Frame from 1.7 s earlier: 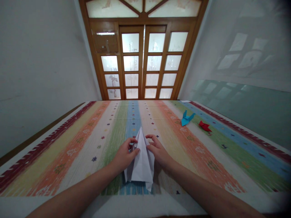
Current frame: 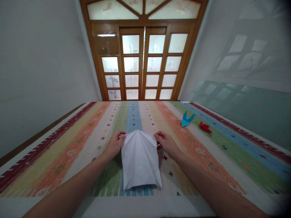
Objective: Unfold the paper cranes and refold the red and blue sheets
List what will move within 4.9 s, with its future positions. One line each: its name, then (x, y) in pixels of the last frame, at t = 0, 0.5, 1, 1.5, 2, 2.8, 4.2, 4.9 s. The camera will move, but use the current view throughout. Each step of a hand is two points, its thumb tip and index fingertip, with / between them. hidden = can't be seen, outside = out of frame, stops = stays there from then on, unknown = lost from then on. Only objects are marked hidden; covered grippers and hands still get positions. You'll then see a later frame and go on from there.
white paper sheet: (140, 160) (140, 162) (142, 163) (139, 164) (140, 166) (142, 164) (138, 151) (141, 150)
left hand: (127, 135)/(126, 135) (132, 141)/(130, 136) (131, 142)/(130, 140) (128, 137)/(127, 138) (127, 137)/(126, 138) (126, 134)/(127, 133) (126, 133)/(126, 137) (127, 136)/(126, 135)
right hand: (154, 135)/(155, 138) (147, 145)/(147, 144) (153, 139)/(155, 141) (153, 141)/(152, 140) (155, 140)/(156, 141) (157, 137)/(154, 135) (152, 142)/(153, 143) (156, 138)/(154, 137)

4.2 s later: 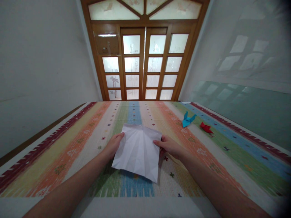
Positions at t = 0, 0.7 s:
right hand: (153, 142)/(153, 143) (157, 138)/(155, 137)

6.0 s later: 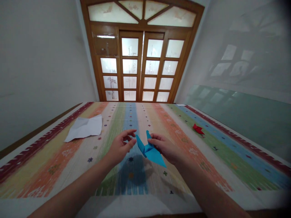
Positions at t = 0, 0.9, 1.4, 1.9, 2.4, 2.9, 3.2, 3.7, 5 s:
blue paper crane: hidden (149, 162) (144, 163) (144, 155) (139, 158) (140, 163) (140, 159) (140, 163) (147, 148)
left hand: (136, 140)/(137, 132) (135, 146)/(137, 149) (134, 143)/(135, 148) (137, 154)/(137, 147) (136, 154)/(137, 150) (135, 153)/(137, 153) (133, 151)/(135, 150) (133, 149)/(135, 148) (132, 147)/(133, 147)

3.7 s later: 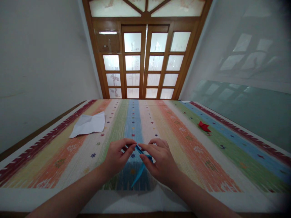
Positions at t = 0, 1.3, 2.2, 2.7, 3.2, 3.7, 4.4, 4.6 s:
blue paper crane: (142, 160) (149, 145) (153, 136) (144, 143) (143, 146) (139, 153) (138, 149) (137, 148)
left hand: (134, 146)/(137, 145) (134, 144)/(135, 143) (131, 140)/(131, 142) (136, 150)/(138, 141) (136, 149)/(139, 141) (139, 146)/(136, 150) (133, 141)/(133, 145) (132, 140)/(132, 143)
right hand: (141, 155)/(138, 146) (155, 140)/(153, 130) (161, 131)/(160, 134) (151, 143)/(150, 145) (152, 151)/(148, 148) (148, 158)/(142, 156) (149, 150)/(148, 148) (149, 149)/(147, 148)

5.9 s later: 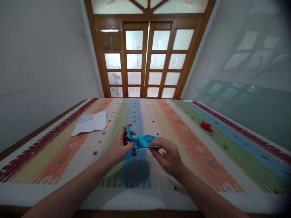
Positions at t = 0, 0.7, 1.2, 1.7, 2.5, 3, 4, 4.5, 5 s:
blue paper crane: (139, 142) (139, 142) (138, 142) (137, 137) (140, 147) (147, 142) (143, 142) (141, 144) (139, 143)
left hand: (136, 143)/(132, 126) (135, 143)/(132, 125) (135, 143)/(132, 123) (135, 141)/(138, 138) (139, 148)/(142, 146) (145, 155)/(143, 144) (138, 148)/(140, 138) (134, 141)/(136, 135) (134, 138)/(130, 136)
right hand: (151, 149)/(148, 148) (153, 142)/(156, 142) (151, 144)/(150, 140) (151, 147)/(148, 146) (141, 156)/(145, 151) (147, 144)/(149, 146) (147, 147)/(147, 145) (147, 147)/(149, 146) (147, 145)/(148, 135)

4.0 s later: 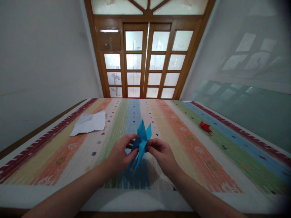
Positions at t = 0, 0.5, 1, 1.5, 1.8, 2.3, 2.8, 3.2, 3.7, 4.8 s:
blue paper crane: (142, 143) (140, 145) (139, 144) (139, 145) (142, 147) (144, 149) (143, 149) (141, 152) (140, 147) (139, 146)
left hand: (137, 149)/(139, 138) (133, 141)/(135, 135) (134, 138)/(129, 137) (129, 142)/(134, 141) (135, 146)/(138, 140) (139, 157)/(140, 139) (138, 154)/(140, 139) (133, 149)/(138, 144) (133, 139)/(132, 141) (129, 135)/(127, 132)
right hand: (146, 147)/(146, 145) (147, 147)/(148, 147) (146, 145)/(148, 135) (149, 144)/(150, 139) (148, 143)/(146, 138) (146, 146)/(147, 140) (146, 147)/(147, 144) (146, 147)/(146, 142) (149, 142)/(150, 142) (152, 138)/(154, 142)

